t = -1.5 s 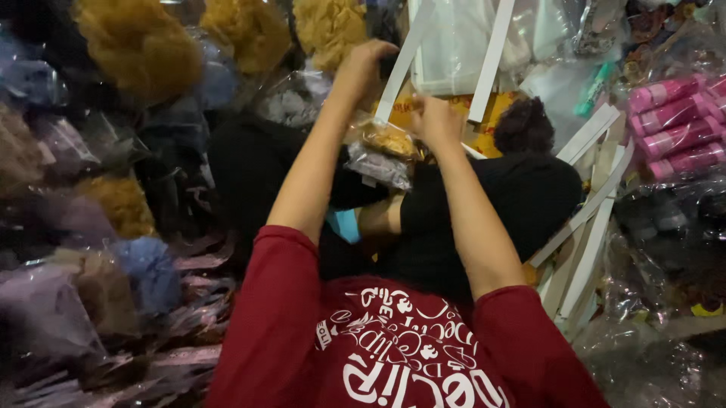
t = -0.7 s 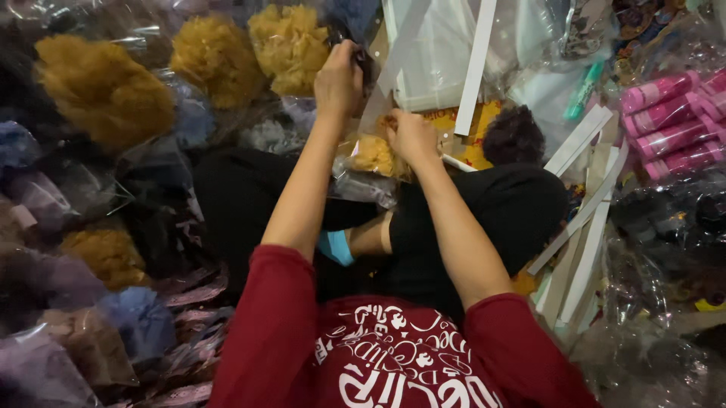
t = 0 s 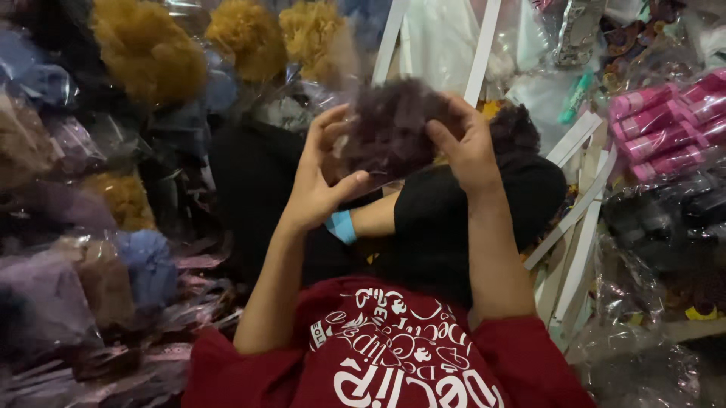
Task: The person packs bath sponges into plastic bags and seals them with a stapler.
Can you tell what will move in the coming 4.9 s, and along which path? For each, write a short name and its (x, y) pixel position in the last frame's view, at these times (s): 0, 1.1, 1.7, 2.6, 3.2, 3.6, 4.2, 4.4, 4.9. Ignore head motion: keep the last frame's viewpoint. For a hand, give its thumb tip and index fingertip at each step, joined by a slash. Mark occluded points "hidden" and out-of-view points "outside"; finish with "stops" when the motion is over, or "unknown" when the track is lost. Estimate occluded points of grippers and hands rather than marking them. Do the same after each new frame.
dark purple sponge in clear bag: (391, 128) (383, 189) (386, 202) (395, 213) (399, 196) (403, 193) (460, 169) (471, 168) (507, 170)
white card strip with bagged yellow and grey sponges: hidden (381, 134) (381, 134) (381, 134) (381, 134) (381, 134) (389, 134) (389, 141) (400, 126)
left hand: (375, 179)/(348, 113) (364, 161)/(370, 137) (344, 167)/(366, 163) (361, 181)/(368, 187) (374, 171)/(372, 159) (404, 172)/(409, 154) (386, 130)/(375, 115) (395, 149)/(374, 111) (400, 94)/(396, 83)
right hand: (428, 126)/(422, 104) (445, 144)/(433, 130) (453, 162)/(441, 161) (450, 179)/(445, 181) (438, 167)/(435, 160) (418, 171)/(419, 163) (485, 146)/(485, 148) (502, 145)/(500, 150) (547, 149)/(550, 149)

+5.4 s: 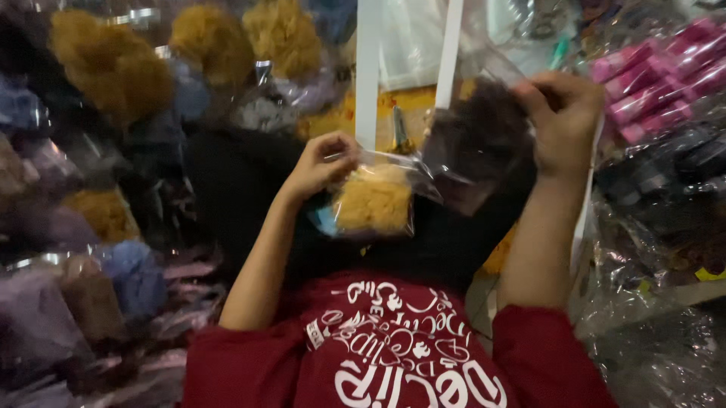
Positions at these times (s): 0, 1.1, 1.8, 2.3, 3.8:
dark purple sponge in clear bag: (476, 142) (357, 157) (350, 153) (356, 151) (359, 130)
white card strip with bagged yellow and grey sponges: (372, 201) (351, 203) (345, 199) (350, 199) (355, 168)
metal and orange stapler: (400, 130) hidden hidden (384, 61) (415, 81)
left hand: (361, 164)/(355, 164) (344, 120)/(351, 110) (334, 114)/(336, 108) (342, 115)/(341, 109) (355, 98)/(337, 82)
right hand: (514, 87)/(520, 99) (358, 117)/(370, 97) (383, 126)/(402, 112) (379, 62)/(392, 56) (404, 95)/(429, 87)

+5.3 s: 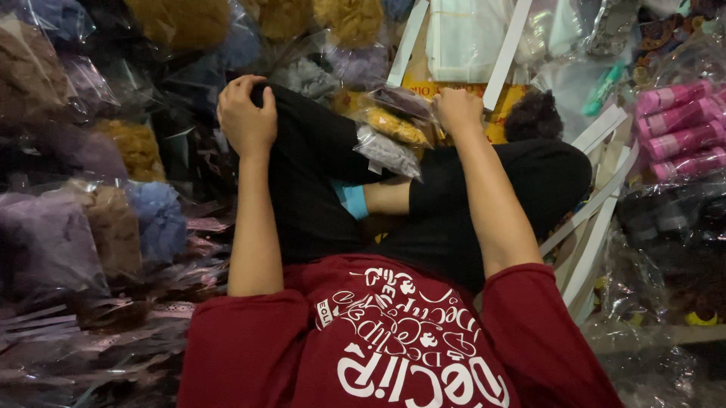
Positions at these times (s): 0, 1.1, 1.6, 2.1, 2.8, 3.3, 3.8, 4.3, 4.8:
blue sponge in clear bag: (396, 7) (396, 7) (396, 7) outside (397, 104) (439, 155) (442, 153) (440, 158) (441, 168)
left hand: (269, 91)/(267, 83) (277, 87)/(280, 89) (281, 81)/(280, 86) (283, 85)/(284, 88) (367, 147)/(362, 83) (436, 163)/(431, 143) (434, 121)/(444, 90) (423, 98)/(437, 86) (401, 113)/(425, 106)
right hand: (431, 97)/(443, 107) outside outside outside (447, 124)/(448, 87) (515, 135)/(513, 101) (508, 122)/(513, 107) (521, 101)/(513, 93) (534, 122)/(522, 124)

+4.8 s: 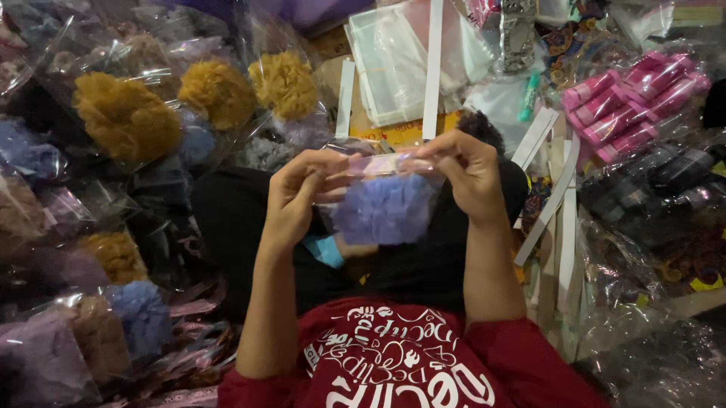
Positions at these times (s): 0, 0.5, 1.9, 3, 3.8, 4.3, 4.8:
dark purple sponge in clear bag: (352, 147) (352, 147) (352, 147) (362, 165) (357, 213) (350, 218) (354, 225)
white card strip with bagged yellow and grey sponges: (353, 185) (353, 185) hidden (355, 191) (352, 226) (344, 226) (351, 234)
blue sponge in clear bag: (383, 207) (384, 176) (369, 208) (420, 165) (365, 167) (355, 173) (362, 181)
left hand: (325, 174)/(343, 164) (319, 182)/(352, 182) (361, 191)/(358, 181) (355, 145)/(343, 140) (357, 128)/(361, 109) (339, 131)/(339, 127) (347, 141)/(345, 132)
right hand: (436, 155)/(428, 158) (447, 179)/(416, 182) (396, 193)/(393, 167) (439, 134)/(444, 134) (373, 125)/(380, 117) (407, 92)/(387, 103) (388, 124)/(390, 132)

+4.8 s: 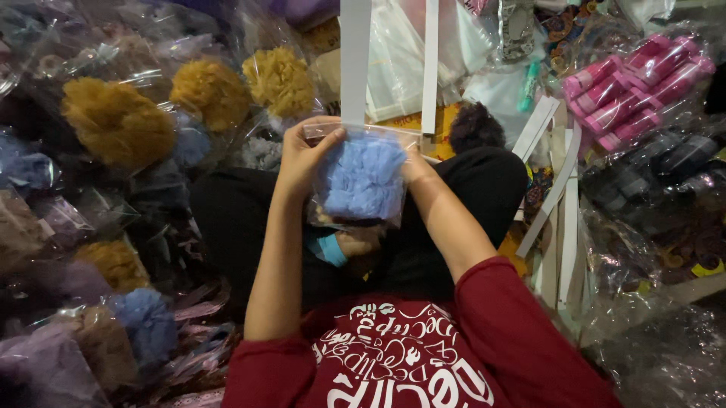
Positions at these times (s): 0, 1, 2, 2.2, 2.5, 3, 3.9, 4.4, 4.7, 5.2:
dark purple sponge in clear bag: (356, 222) hidden hidden hidden hidden (360, 159) (354, 105) stops
white card strip with bagged yellow and grey sponges: (354, 232) (361, 226) (364, 236) (361, 231) (362, 243) (358, 179) (356, 135) stops
blue sponge in clear bag: (363, 177) (374, 178) (379, 192) (378, 191) (373, 199) (353, 103) (351, 76) stops
metal and orange stapler: hidden (402, 104) (391, 124) (389, 122) (417, 105) (415, 96) (411, 85) (408, 80) (410, 85) (410, 85)
left hand: (347, 137)/(344, 127) (359, 143)/(355, 131) (381, 165)/(367, 150) (383, 172)/(368, 145) (368, 182)/(361, 166) (333, 67)/(314, 46) (338, 92)/(334, 96) (245, 187)/(225, 173) (242, 186)/(229, 177) (263, 201)/(253, 187)
right hand: (387, 116)/(389, 125) (386, 130)/(405, 104) (371, 150)/(388, 137) (372, 150)/(389, 132) (415, 107)/(406, 115) (377, 123)/(365, 95) (406, 94)/(424, 77) (398, 108)/(404, 94) (391, 134)/(399, 124) (385, 144)/(391, 142)

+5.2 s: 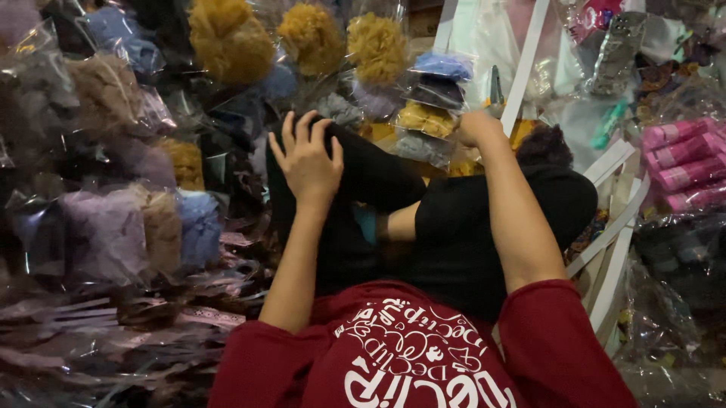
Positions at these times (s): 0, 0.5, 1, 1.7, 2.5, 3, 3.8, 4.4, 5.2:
large mustard sponge in clear bag: (230, 37) (230, 37) (288, 36) (292, 50) (288, 50) (259, 49) stops
left hand: (334, 149)/(330, 133) (322, 128)/(316, 108) (283, 61)/(251, 15) (256, 50)/outside (329, 55)/(339, 76) (332, 59)/(346, 51) (339, 13)/(338, 1) unknown
right hand: (456, 137)/(461, 138) (458, 147)/(456, 138) (471, 147)/(454, 143) (466, 161)/(457, 153) (466, 148)/(457, 152) (463, 147)/(456, 151) (460, 138)/(465, 150) (467, 127)/(472, 135) (451, 120)/(463, 91)

